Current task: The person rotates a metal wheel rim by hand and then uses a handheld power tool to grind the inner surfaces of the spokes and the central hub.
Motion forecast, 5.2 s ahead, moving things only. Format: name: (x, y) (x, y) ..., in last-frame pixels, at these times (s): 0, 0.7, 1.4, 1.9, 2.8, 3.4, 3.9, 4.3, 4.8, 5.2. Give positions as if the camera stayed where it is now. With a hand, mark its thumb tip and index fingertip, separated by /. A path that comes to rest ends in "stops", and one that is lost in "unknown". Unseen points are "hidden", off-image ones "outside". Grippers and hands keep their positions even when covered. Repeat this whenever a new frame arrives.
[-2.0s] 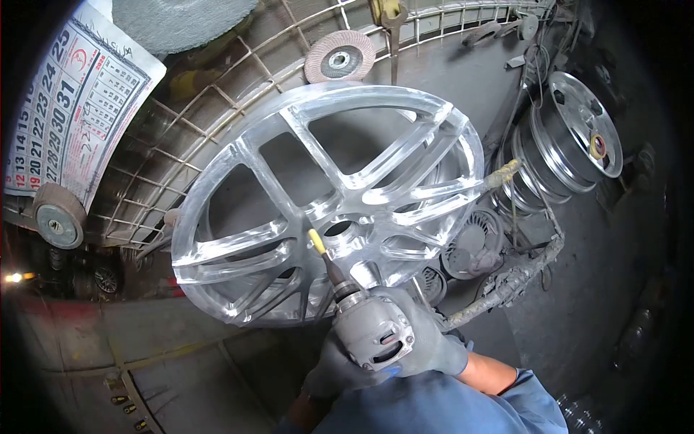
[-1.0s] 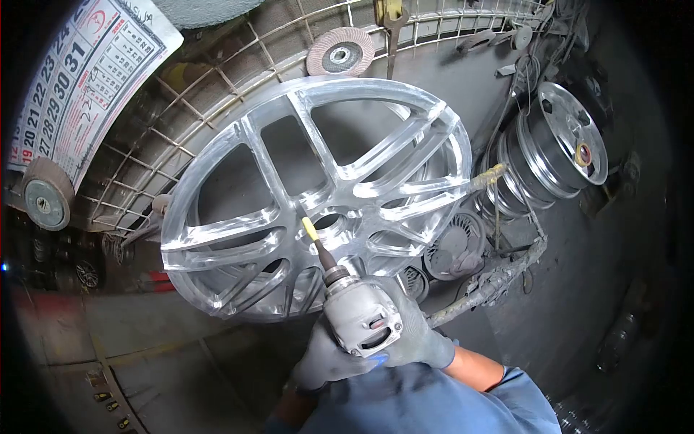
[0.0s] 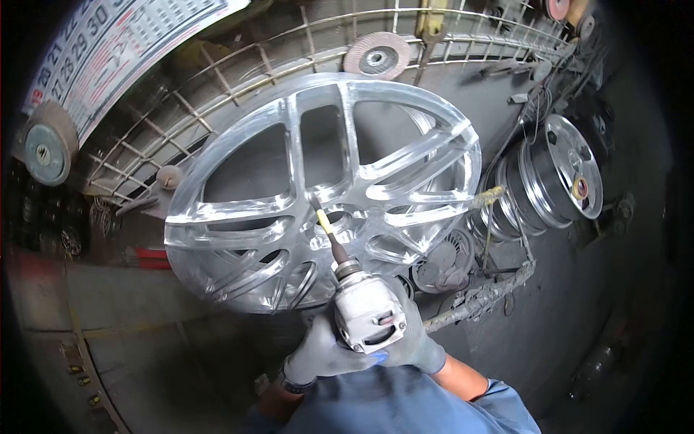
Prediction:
handheld power grinder with yellow-banded bit: (365, 307) (394, 300) (396, 302) (389, 306) (376, 307) (378, 308) (378, 304) (378, 304) (382, 302) (412, 300)
left hand: (382, 360)/(369, 294) (389, 355)/(384, 278) unknown
right hand: (352, 345)/(369, 281) (365, 343)/(391, 283) (366, 342)/(384, 291) (364, 340)/(379, 293) (355, 343)/(371, 292) (356, 346)/(372, 292) (353, 340)/(377, 284) (356, 344)/(369, 292) (358, 339)/(377, 289) (388, 341)/(409, 287)

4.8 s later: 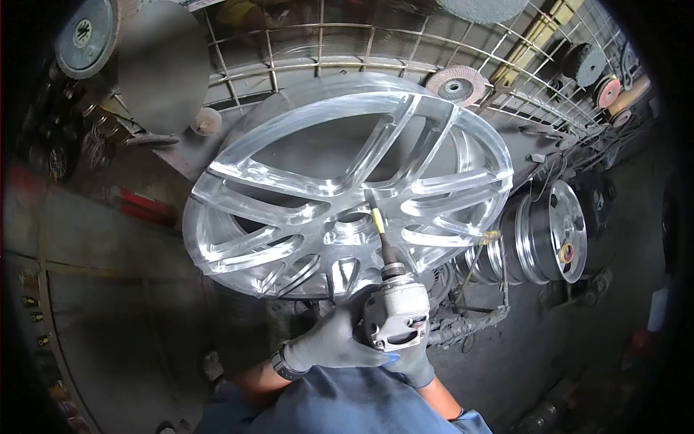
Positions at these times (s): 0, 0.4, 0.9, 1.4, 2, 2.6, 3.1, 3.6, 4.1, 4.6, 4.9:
handheld power grinder with yellow-banded bit: (398, 310) (430, 313) (463, 317) (478, 314) (476, 308) (479, 306) (473, 307) (470, 304) (455, 312) (490, 305) (492, 306)
left hand: (391, 359)/(392, 287) (414, 369)/(424, 292) (430, 376)/(446, 301) (437, 382)/(459, 297) (435, 382)/(455, 289) (440, 384)/(462, 293) (435, 383)/(456, 285) (434, 375)/(453, 288) (430, 379)/(444, 296) (455, 378)/(467, 283) (462, 378)/(472, 283)
right hand: (362, 342)/(393, 297) (393, 349)/(423, 301) (417, 335)/(459, 280) (428, 335)/(474, 279) (422, 340)/(467, 286) (422, 341)/(467, 286) (423, 336)/(470, 279) (413, 344)/(458, 288) (430, 349)/(434, 295) (451, 344)/(453, 292) (466, 338)/(469, 288)

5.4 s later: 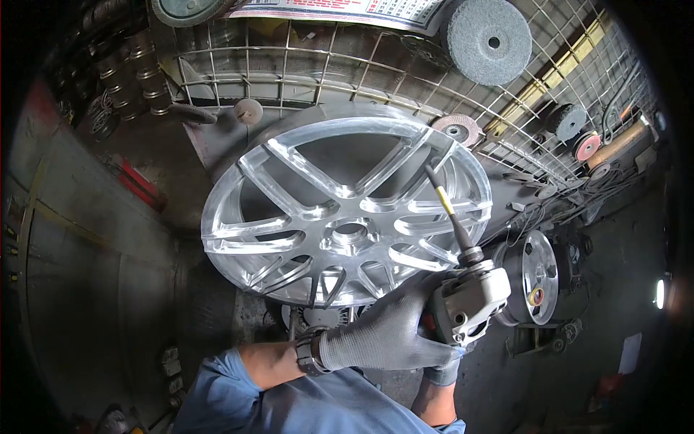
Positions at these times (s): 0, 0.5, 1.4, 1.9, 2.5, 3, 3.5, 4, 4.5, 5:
handheld power grinder with yellow-banded bit: (471, 299) (480, 295) (466, 297) (432, 306) (416, 303) (453, 302) (453, 300) (426, 307) (409, 304) (406, 305)
left hand: (453, 352)/(454, 276) (459, 346)/(462, 275) (442, 352)/(450, 277) (415, 353)/(423, 288) (407, 348)/(409, 290) (433, 354)/(445, 280) (428, 355)/(445, 276) (411, 354)/(421, 290) (398, 349)/(402, 286) (391, 351)/(400, 288)

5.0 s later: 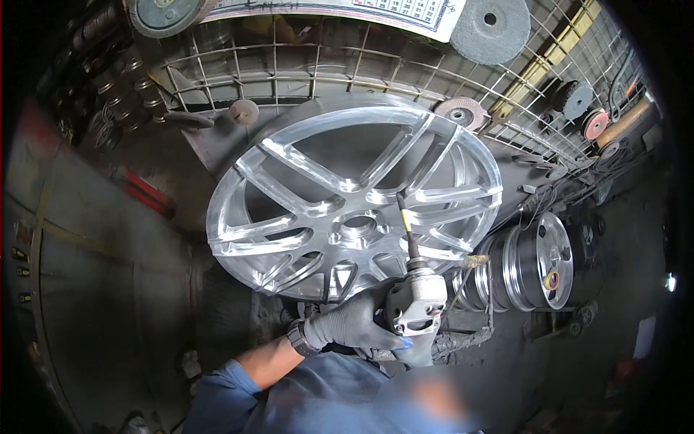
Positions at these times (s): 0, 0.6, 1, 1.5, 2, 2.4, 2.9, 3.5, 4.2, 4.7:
handheld power grinder with yellow-banded bit: (418, 298) (437, 300) (473, 293) (446, 302) (419, 297) (437, 301) (457, 295) (416, 299) (426, 302) (469, 293)
left hand: (404, 346)/(412, 281) (422, 350)/(428, 283) (446, 351)/(460, 272) (427, 350)/(435, 282) (411, 347)/(411, 280) (421, 349)/(427, 281) (423, 353)/(445, 269) (402, 347)/(412, 283) (415, 348)/(415, 284) (444, 354)/(457, 269)
right hand: (384, 326)/(408, 292) (396, 337)/(428, 296) (423, 329)/(458, 282) (404, 334)/(432, 291) (388, 321)/(410, 292) (395, 334)/(427, 293) unknown

